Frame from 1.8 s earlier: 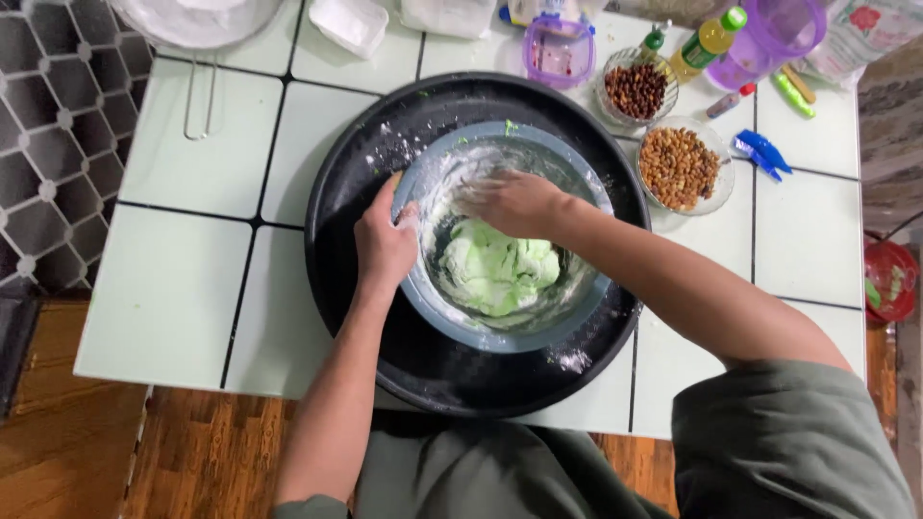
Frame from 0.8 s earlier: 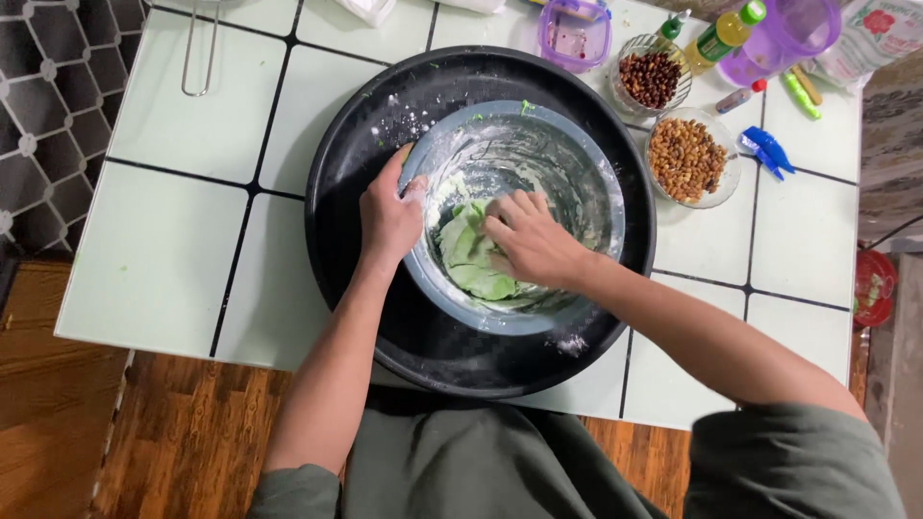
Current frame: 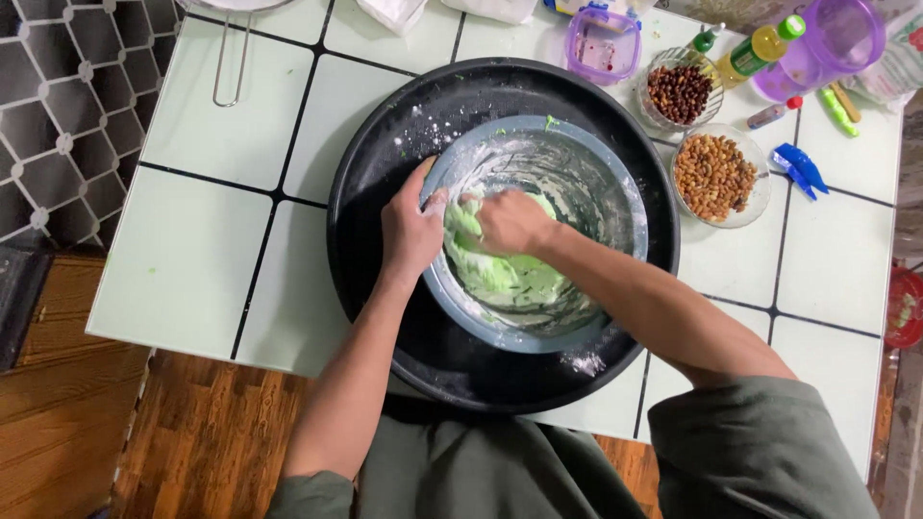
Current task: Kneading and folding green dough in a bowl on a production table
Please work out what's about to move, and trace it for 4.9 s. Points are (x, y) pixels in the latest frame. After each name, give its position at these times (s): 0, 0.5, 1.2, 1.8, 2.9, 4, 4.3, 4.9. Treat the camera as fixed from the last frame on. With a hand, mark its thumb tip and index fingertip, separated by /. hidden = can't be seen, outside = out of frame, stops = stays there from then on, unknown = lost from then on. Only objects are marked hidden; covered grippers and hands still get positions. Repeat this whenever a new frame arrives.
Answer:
green dough: (502, 257) (529, 230) (534, 215) (555, 219) (553, 223) (546, 206) (535, 226) (529, 234)
right hand: (467, 245)/(485, 226) (540, 263)/(536, 207) (513, 236)/(503, 203) (515, 227)/(507, 190) (519, 323)/(521, 327) (517, 248)/(523, 177) (523, 210)/(532, 184) (547, 226)/(561, 236)

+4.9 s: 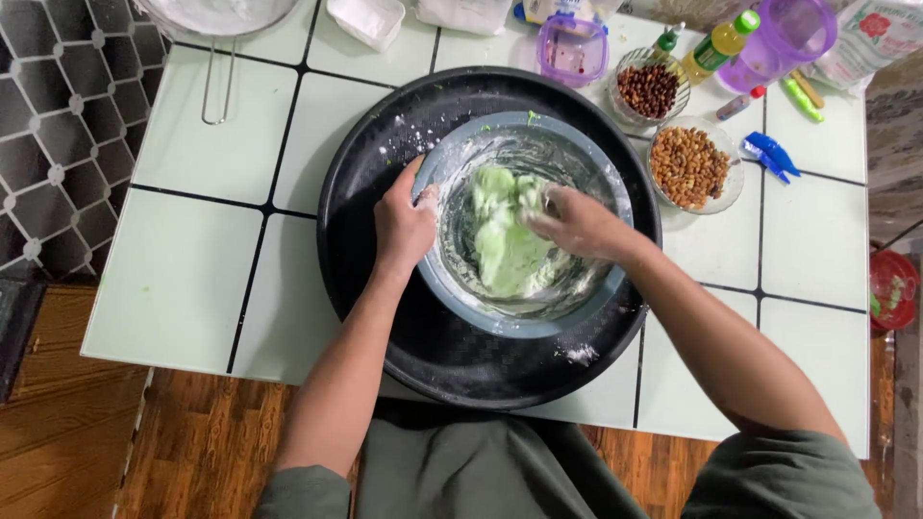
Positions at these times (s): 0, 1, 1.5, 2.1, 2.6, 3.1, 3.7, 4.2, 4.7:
green dough: (511, 231) (513, 221) (507, 208) (504, 201) (521, 230) (527, 235) (544, 222) (521, 233) (504, 231)
right hand: (526, 221)/(541, 231) (506, 193)/(516, 163) (531, 248)/(528, 169) (501, 202)/(498, 170) (507, 266)/(490, 190) (509, 225)/(518, 199) (454, 227)/(459, 225) (530, 267)/(532, 208) (513, 275)/(502, 231)

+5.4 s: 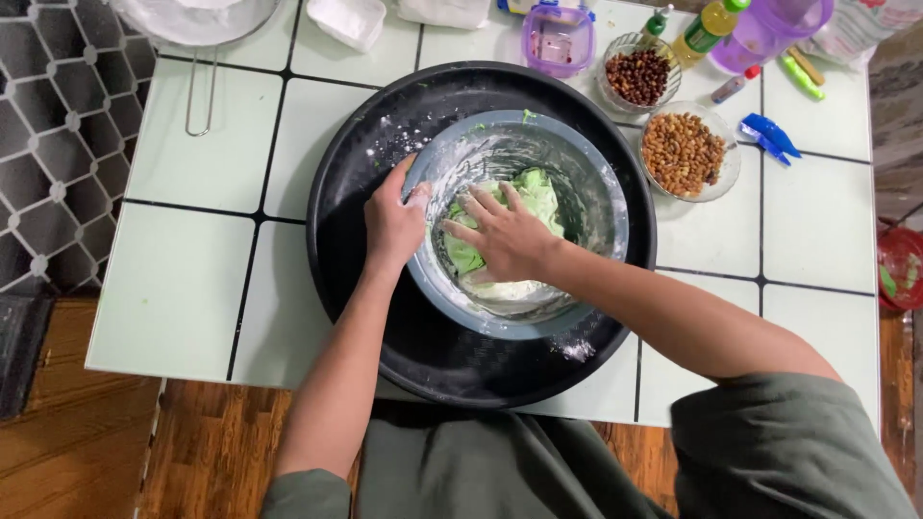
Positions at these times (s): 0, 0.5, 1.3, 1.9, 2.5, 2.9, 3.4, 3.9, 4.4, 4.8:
green dough: (502, 225) (531, 194) (513, 223) (551, 211) (531, 224) (512, 222) (538, 206) (526, 210) (521, 210) (524, 199)
left hand: (423, 178)/(415, 152) (416, 183)/(406, 160) (520, 189)/(486, 169) (481, 170)/(477, 136) (550, 193)/(519, 177) (534, 171)/(519, 178) (553, 189)/(539, 144) (542, 172)/(513, 201) (521, 157)/(499, 178) (524, 145)/(502, 163)
right hand: (470, 288)/(450, 228) (530, 155)/(534, 140) (561, 188)/(557, 134) (601, 141)/(586, 159) (560, 161)/(530, 159) (548, 194)/(530, 187) (573, 151)/(564, 166) (566, 154)/(558, 176) (565, 151)/(562, 181) (572, 141)/(571, 171)

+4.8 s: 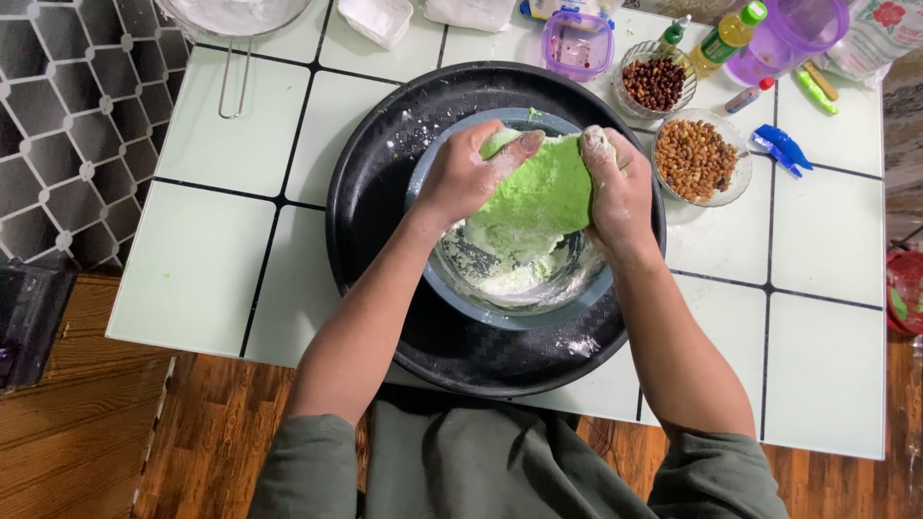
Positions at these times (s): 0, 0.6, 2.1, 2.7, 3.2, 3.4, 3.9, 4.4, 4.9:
green dough: (534, 190) (514, 242) (526, 209) (505, 255) (500, 258) (499, 257) (500, 239) (502, 249) (509, 205)
left hand: (536, 132)/(514, 151) (500, 212)/(488, 209) (532, 135)/(507, 160) (463, 158)/(459, 131) (436, 173)/(456, 127) (453, 160)/(458, 129) (453, 163)/(459, 131) stops
right hand: (582, 132)/(580, 161) (531, 207)/(540, 221) (541, 167)/(528, 187) (510, 302)/(479, 239) (511, 298)/(474, 243) (516, 306)/(475, 243) (507, 262)/(479, 208) (511, 261)/(505, 198) (540, 237)/(525, 212)

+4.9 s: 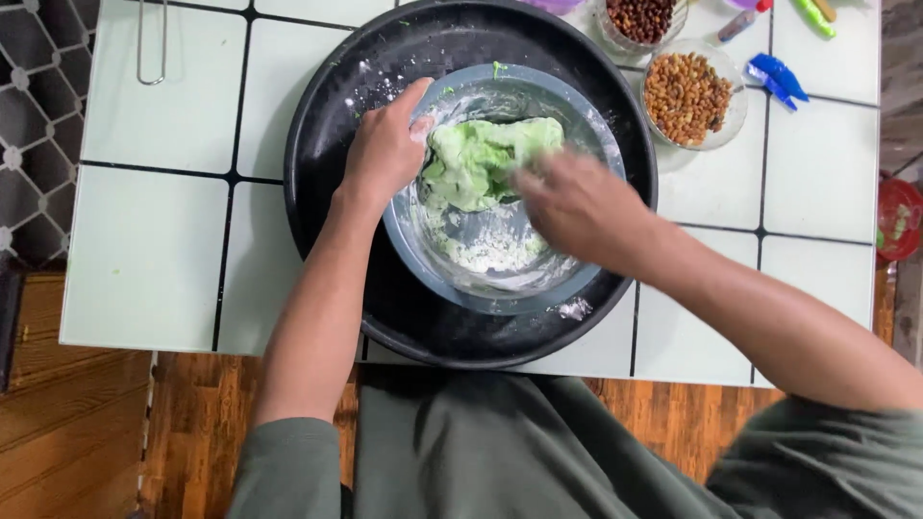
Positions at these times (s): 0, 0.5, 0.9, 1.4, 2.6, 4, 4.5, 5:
green dough: (490, 161) (493, 156) (493, 156) (493, 156) (491, 174) (470, 194) (488, 213) (492, 199)
left hand: (422, 124)/(426, 79) (422, 118)/(425, 77) (416, 123)/(423, 77) (425, 118)/(425, 74) (474, 120)/(495, 67) (424, 157)/(415, 114) (413, 138)/(414, 95) (412, 140)/(413, 94)
right hand: (527, 195)/(508, 168) (462, 234)/(442, 239) (453, 258)/(430, 233) (501, 275)/(493, 272) (533, 172)/(518, 149) (500, 187)/(477, 161) (484, 234)/(466, 156) (466, 228)/(442, 184)

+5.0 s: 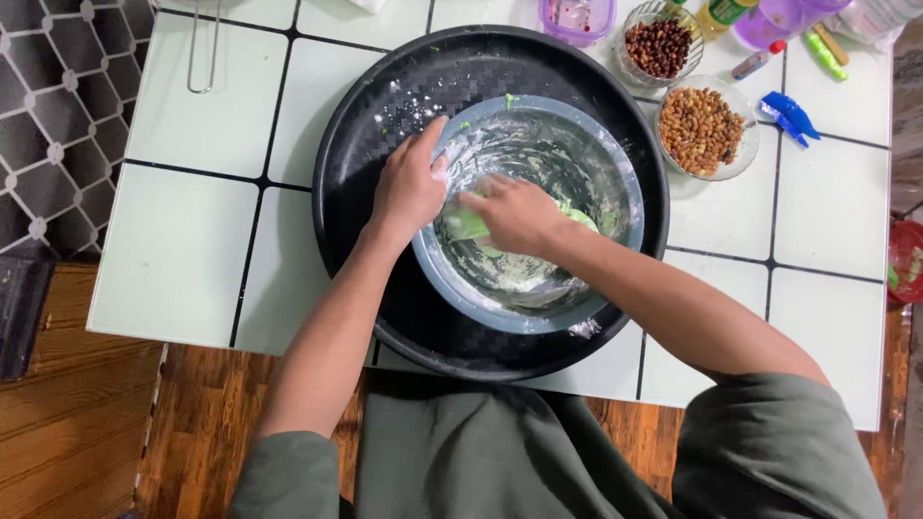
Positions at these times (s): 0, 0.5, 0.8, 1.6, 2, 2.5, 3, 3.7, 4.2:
green dough: (508, 221) (599, 148) (592, 162) (538, 176) (546, 186) (571, 174) (559, 209) (571, 190) (532, 191)
left hand: (438, 159)/(442, 118) (462, 137)/(467, 109) (488, 142)/(540, 150) (528, 160)/(518, 120) (561, 152)/(552, 128) (548, 165)/(534, 123) (577, 184)/(551, 152) (502, 157)/(510, 141) (535, 123)/(513, 141)
right hand: (481, 246)/(462, 203) (620, 105)/(663, 66) (623, 123)/(664, 77) (549, 185)/(582, 120) (551, 184)/(591, 106) (590, 187)/(632, 125) (572, 198)/(607, 96) (650, 150)/(630, 141) (588, 155)/(583, 93)

